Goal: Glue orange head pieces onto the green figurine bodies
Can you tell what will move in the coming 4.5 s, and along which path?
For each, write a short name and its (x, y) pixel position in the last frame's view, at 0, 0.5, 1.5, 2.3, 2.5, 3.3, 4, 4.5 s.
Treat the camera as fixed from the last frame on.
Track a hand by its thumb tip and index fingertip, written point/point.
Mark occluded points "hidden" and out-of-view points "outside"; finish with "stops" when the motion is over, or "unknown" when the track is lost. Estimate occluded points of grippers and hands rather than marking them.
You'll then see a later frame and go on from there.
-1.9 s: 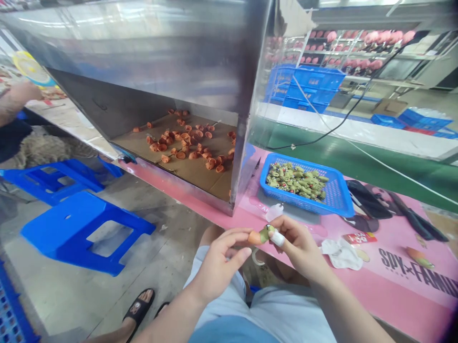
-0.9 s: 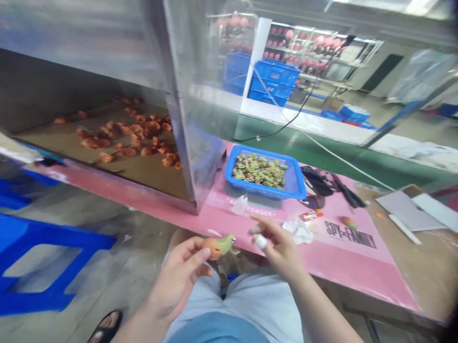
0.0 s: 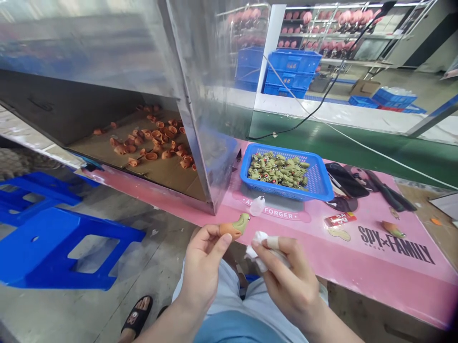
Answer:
green figurine with orange head piece: (234, 228) (263, 228) (306, 257) (288, 249) (290, 250) (284, 245) stops
crumpled white tissue: (258, 250) (320, 220) (316, 213) (316, 263) (327, 269) (325, 247) (320, 243) (326, 244)
left hand: (232, 234)/(231, 233) (252, 227)/(252, 229) (314, 273)/(301, 260) (298, 269)/(290, 233) (297, 269)/(290, 234) (291, 259)/(289, 230) (289, 254)/(285, 224) (287, 256)/(286, 226)
right hand: (270, 256)/(256, 240) (316, 242)/(314, 220) (319, 227)/(312, 213) (326, 279)/(310, 257) (333, 286)/(317, 261) (332, 260)/(318, 243) (330, 256)/(320, 241) (332, 255)/(322, 238)

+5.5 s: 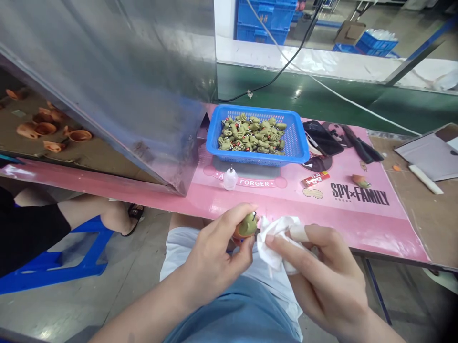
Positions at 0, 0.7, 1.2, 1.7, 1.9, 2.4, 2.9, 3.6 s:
green figurine with orange head piece: (245, 227) (246, 228) (241, 222) (241, 216) (242, 219) (249, 224) (259, 229) (270, 235)
crumpled white tissue: (277, 242) (274, 243) (294, 210) (287, 213) (288, 219) (271, 233) (273, 179) (273, 179)
left hand: (249, 240)/(256, 209) (249, 240)/(257, 210) (244, 234)/(252, 204) (245, 233)/(244, 195) (245, 234)/(248, 198) (245, 240)/(258, 208) (253, 242)/(260, 193) (265, 253)/(269, 210)
right hand: (292, 254)/(271, 239) (295, 255)/(271, 239) (305, 215)/(295, 206) (290, 221)/(287, 211) (294, 227)/(288, 218) (282, 236)/(266, 228) (274, 227)/(269, 202) (290, 226)/(274, 224)

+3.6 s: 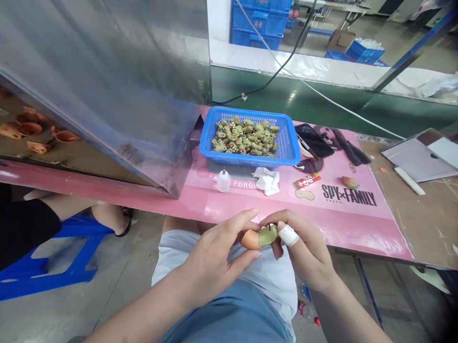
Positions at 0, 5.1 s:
green figurine with orange head piece: (259, 237) (319, 186)
clear plastic glue bottle: (223, 180) (235, 315)
left hand: (255, 255)/(258, 212) (209, 262)/(209, 261)
right hand: (279, 228)/(263, 226) (252, 314)/(253, 277)

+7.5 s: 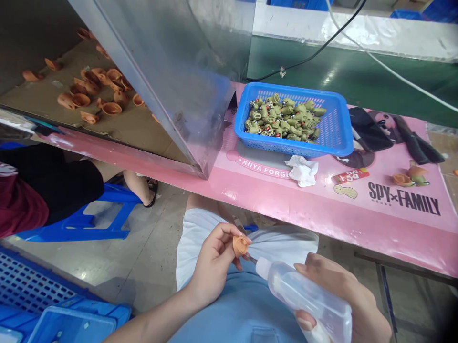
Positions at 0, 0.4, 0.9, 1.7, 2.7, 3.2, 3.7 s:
clear plastic glue bottle: (303, 296) (305, 296) (303, 285) (302, 283) (307, 293) (303, 291) (307, 294)
right hand: (302, 306)/(301, 274) (301, 301)/(300, 273) (303, 287)/(303, 268) (300, 282)/(304, 262) (301, 296)/(307, 269) (297, 298)/(298, 270) (303, 300)/(304, 276)

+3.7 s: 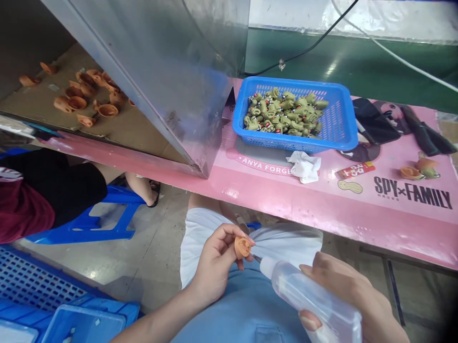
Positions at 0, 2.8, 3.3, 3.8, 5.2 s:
clear plastic glue bottle: (310, 297) (249, 160) (249, 164) stops
orange head piece: (243, 248) hidden hidden (222, 216) (242, 232)
green figurine body: hidden hidden hidden (287, 96) (250, 235)
right hand: (305, 303)/(307, 279) (253, 176)/(255, 157) (275, 102)/(271, 96) (283, 100)/(283, 92) (268, 243)/(254, 236)

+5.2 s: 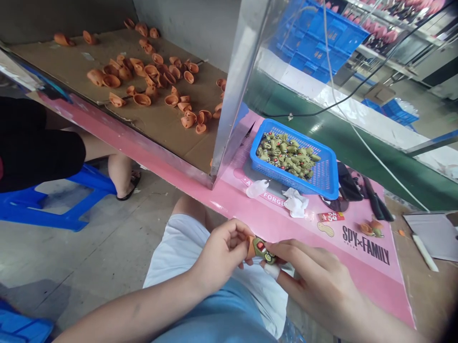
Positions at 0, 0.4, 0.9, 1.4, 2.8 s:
green figurine body: (264, 252) (265, 252) (271, 253) (273, 259) (275, 254)
left hand: (254, 245)/(253, 238) (259, 243)/(254, 240) (252, 237)/(259, 259) (257, 240)/(262, 266) (245, 242)/(260, 235)
right hand: (279, 261)/(269, 252) (280, 262)/(270, 252) (279, 261)/(277, 253) (282, 268)/(279, 260) (277, 264)/(283, 255)

